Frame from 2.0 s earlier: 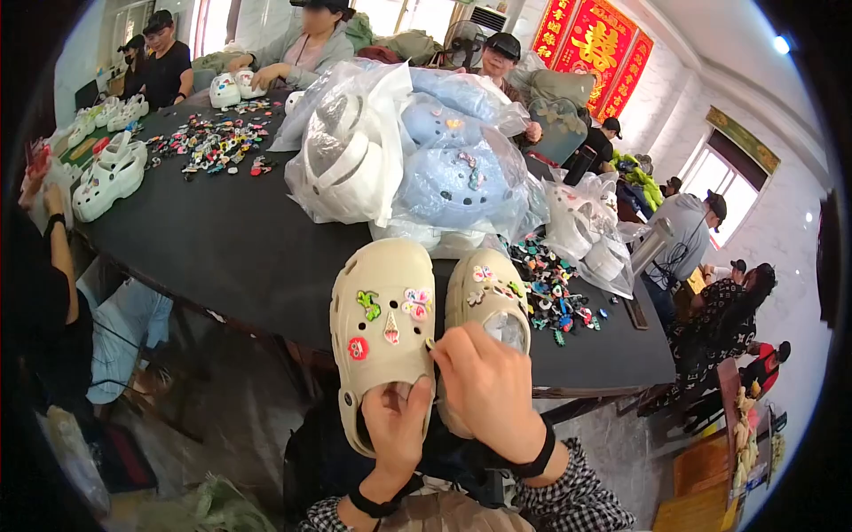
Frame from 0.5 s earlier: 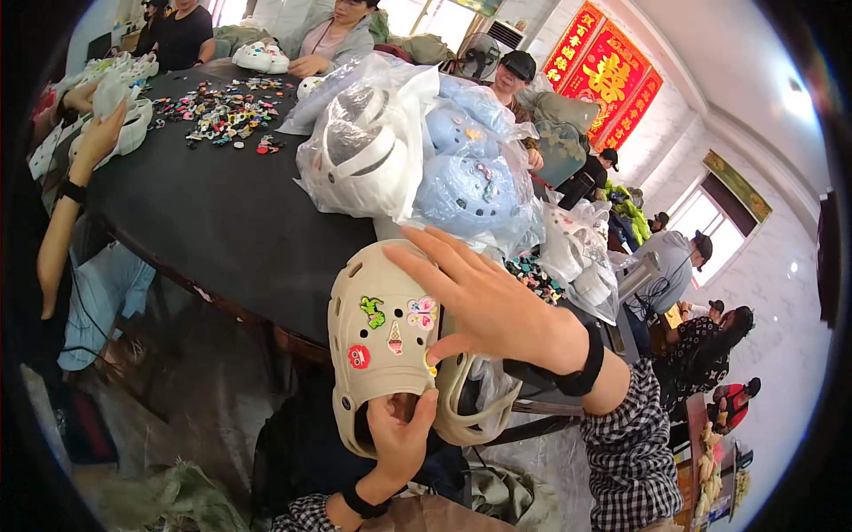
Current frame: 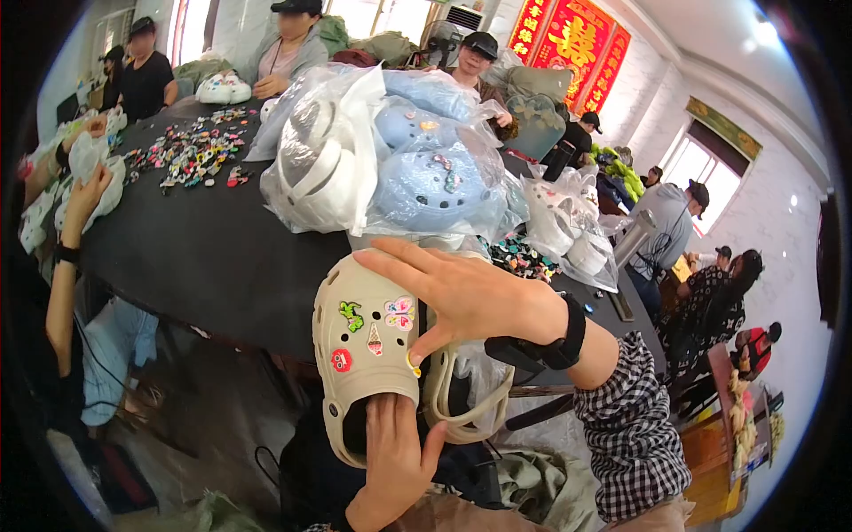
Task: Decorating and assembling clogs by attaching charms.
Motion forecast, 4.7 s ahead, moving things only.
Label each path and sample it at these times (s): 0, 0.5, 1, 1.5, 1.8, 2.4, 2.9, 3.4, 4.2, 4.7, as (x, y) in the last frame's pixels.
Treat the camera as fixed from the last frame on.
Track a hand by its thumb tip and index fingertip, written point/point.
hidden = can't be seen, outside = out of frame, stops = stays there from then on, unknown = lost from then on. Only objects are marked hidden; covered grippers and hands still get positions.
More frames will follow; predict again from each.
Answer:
beige left clog with red charm: (367, 352) (366, 344) (373, 334) (359, 332) (293, 320) (149, 239) (155, 229) (157, 237) stops
beige right clog with plastic stuffing: (469, 359) (469, 359) (454, 348) (439, 355) (363, 355) (188, 255) (196, 240) (206, 242) (214, 241) (214, 241)
clear plastic bag: (324, 153) (324, 153) (324, 153) (324, 153) (324, 153) (324, 153) (324, 153) (328, 143) (382, 303) (371, 309)
small yellow and blue charm: (414, 366) (418, 349) (418, 349) (418, 349) (418, 349) hidden hidden hidden hidden hidden
left hand: (450, 428)/(408, 383) (447, 425)/(403, 376) (429, 412)/(393, 371) (401, 413)/(378, 369) (310, 402)/(292, 356) (143, 260)/(136, 224) (148, 221)/(141, 195) (160, 229)/(160, 207) (355, 422)/(308, 369) (349, 454)/(345, 436)
right hand: (423, 353)/(370, 253) (512, 356)/(520, 307) (458, 432)/(500, 354) (434, 463)/(481, 388) (401, 484)/(407, 411) (393, 465)/(375, 437) (411, 405)/(397, 379) (334, 240)/(330, 190) (370, 485)/(355, 453) (377, 477)/(372, 455)

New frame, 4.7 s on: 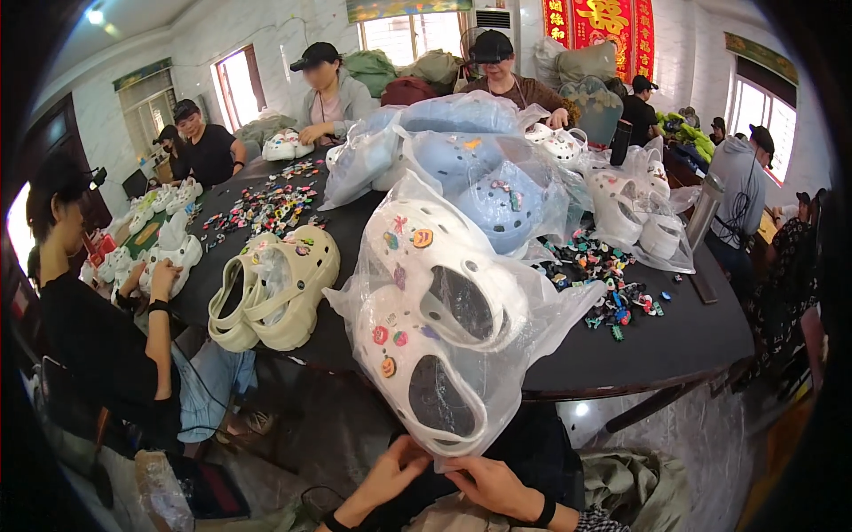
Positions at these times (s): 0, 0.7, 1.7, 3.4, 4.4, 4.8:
white left clog with pumpkin charm: (419, 372) (416, 370) (400, 371) (395, 366) (478, 441) (500, 458)
white right clog with smiley charm: (446, 273) (434, 283) (440, 286) (431, 290) (473, 361) (484, 395)
clear plastic bag: (446, 326) (435, 329) (448, 341) (432, 333) (456, 378) (450, 397)
left hand: (425, 459)/(424, 443) (442, 478)/(444, 473) (406, 477)/(405, 475) (498, 489)/(476, 438) (338, 399)/(325, 372) (330, 406)/(340, 403)
right hand: (447, 479)/(442, 458) (445, 483)/(439, 465) (559, 344)/(569, 323) (461, 404)/(430, 364) (555, 412)/(535, 399) (585, 424)/(566, 413)

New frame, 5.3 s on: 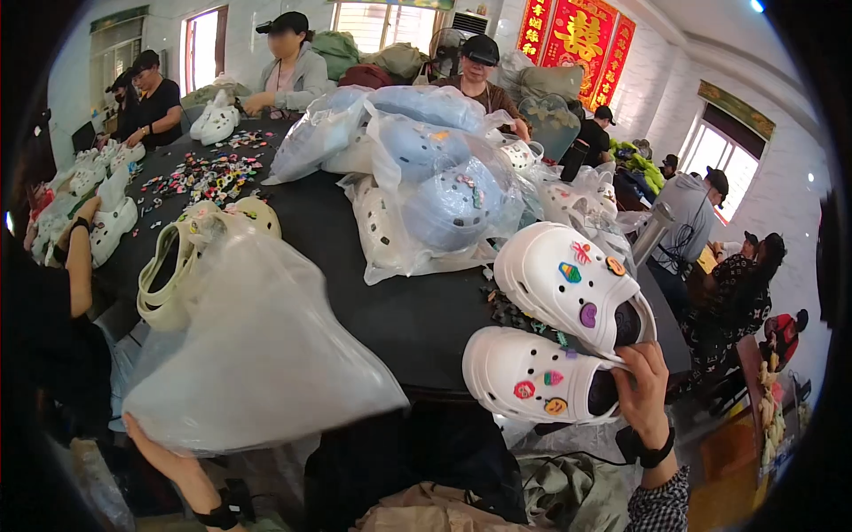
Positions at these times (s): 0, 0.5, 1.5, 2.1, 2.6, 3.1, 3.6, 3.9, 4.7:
white left clog with pumpkin charm: (543, 378) (460, 392) (400, 344) (387, 340) (375, 334) (375, 334) (375, 334) (375, 334) (372, 395)
white right clog with smiley charm: (572, 290) (486, 307) (476, 299) (472, 304) (462, 299) stops
clear plastic bag: (260, 352) (219, 360) (212, 385) (194, 448) (323, 444) (375, 462) (432, 458) (356, 464) (416, 374)
left hand: (128, 417)/(130, 400) (149, 438)/(99, 435) (125, 479)/(108, 453) unknown
right hand: (617, 373)/(618, 356) (531, 380)/(535, 358) (444, 360)/(466, 344) (438, 346)/(447, 289) (430, 386)/(435, 314) (401, 499)/(382, 429) (456, 472)/(436, 449) (407, 516)/(366, 467) (434, 367)/(391, 278)

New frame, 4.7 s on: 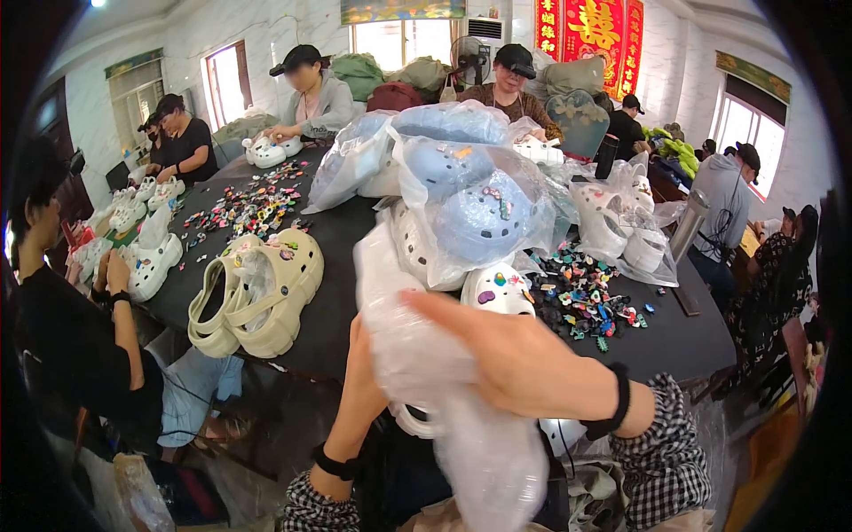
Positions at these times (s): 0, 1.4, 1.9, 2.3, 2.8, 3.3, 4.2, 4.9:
white left clog with pumpkin charm: (415, 406) (411, 320) (409, 322) (410, 325) (411, 321) (422, 319) (423, 357) (419, 359)
white right clog with smiley charm: (501, 298) (501, 298) (501, 298) (501, 298) (501, 298) (501, 298) (503, 368) (507, 371)
clear plastic bag: (446, 386) (419, 410) (412, 421) (408, 407) (397, 402) (470, 491) stops
left hand: (409, 357)/(395, 310) (402, 360)/(425, 344) (401, 362)/(419, 345) (400, 360)/(390, 316) (409, 360)/(404, 321) (419, 363)/(403, 296) (462, 458)/(466, 418) (472, 452)/(467, 420)
right hand: (465, 378)/(419, 299) (454, 396)/(436, 344) (507, 387)/(441, 369) (457, 380)/(435, 355) (462, 388)/(431, 364) (499, 432)/(499, 375) (482, 471)/(467, 454) (593, 363)/(586, 350)

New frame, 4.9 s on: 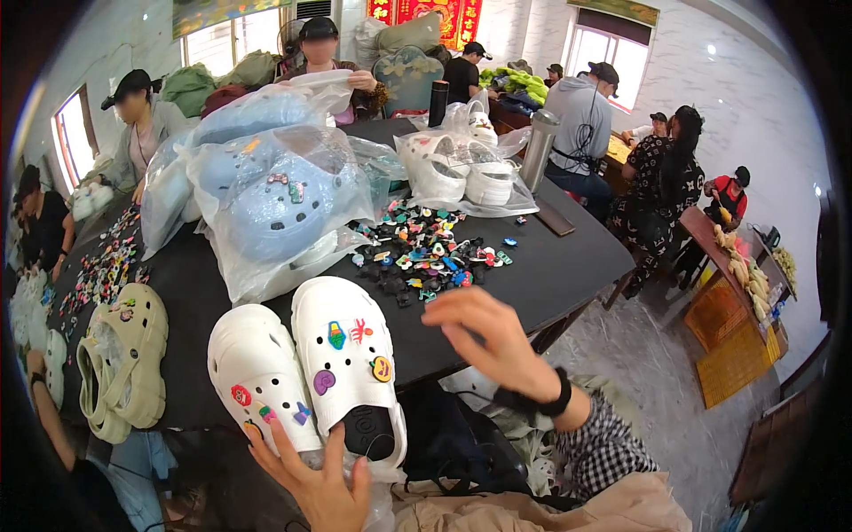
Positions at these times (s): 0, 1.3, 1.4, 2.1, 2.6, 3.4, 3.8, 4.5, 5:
green and yellow charm: hidden hidden hidden (405, 231) (372, 293) (356, 358) (356, 378) (363, 332) (366, 339)
left hand: (363, 459)/(339, 430) (366, 463)/(340, 435) (366, 463)/(341, 435) (363, 465)/(341, 436) (370, 459)/(345, 430) (374, 460)/(355, 437) (377, 456)/(355, 434) (369, 455)/(361, 433) (355, 436)/(342, 410)
right hand: (448, 330)/(433, 318) (422, 233)/(414, 228) (423, 230)/(416, 225) (411, 237)/(400, 214) (373, 302)/(370, 282) (360, 364)/(356, 352) (362, 376)/(358, 367) (368, 337)/(368, 321) (373, 345)/(371, 326)

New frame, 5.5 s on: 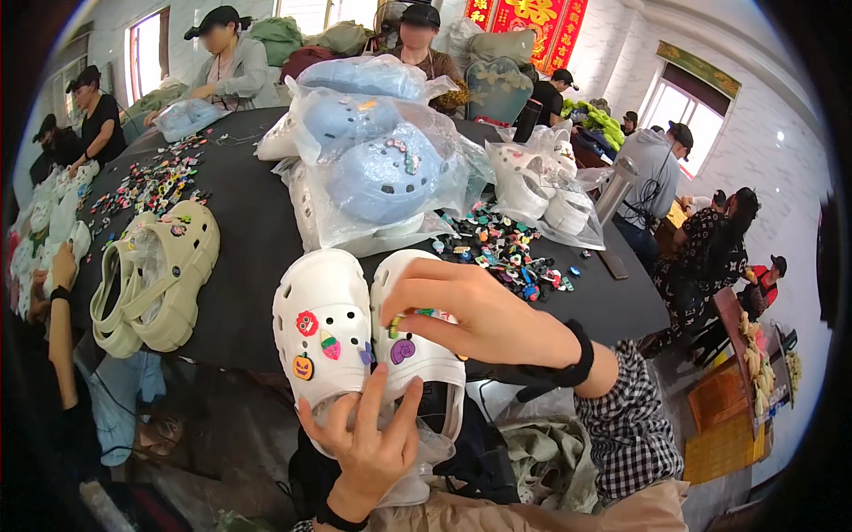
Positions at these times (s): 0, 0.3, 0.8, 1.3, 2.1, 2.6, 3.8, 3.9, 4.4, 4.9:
white left clog with pumpkin charm: (324, 339) (327, 340) (332, 348) (333, 350) (335, 353) (338, 348) (341, 351) (336, 347) (325, 342) (327, 339)
white right clog with smiley charm: (418, 348) (418, 348) (418, 348) (418, 348) (418, 348) (418, 348) (418, 348) (426, 345) (430, 343) (438, 340)
green and yellow charm: (397, 323) (353, 317) (352, 325) (356, 316) (359, 323) stops
left hand: (400, 416)/(411, 391) (406, 421)/(417, 395) (412, 422)/(418, 391) (412, 421)/(418, 390) (413, 423)/(425, 393) (426, 420)/(433, 392) (423, 421)/(427, 395) (420, 422)/(424, 397) (401, 422)/(406, 398) (401, 418)/(406, 396)
right hand: (407, 326)/(397, 315) (365, 320)/(357, 310) (366, 322)/(362, 309) (366, 311)/(301, 254) (357, 307)/(319, 273) (380, 307)/(309, 264) (383, 307)/(328, 247) (403, 270)/(364, 211) (512, 230)/(505, 228) (490, 235)/(483, 230)

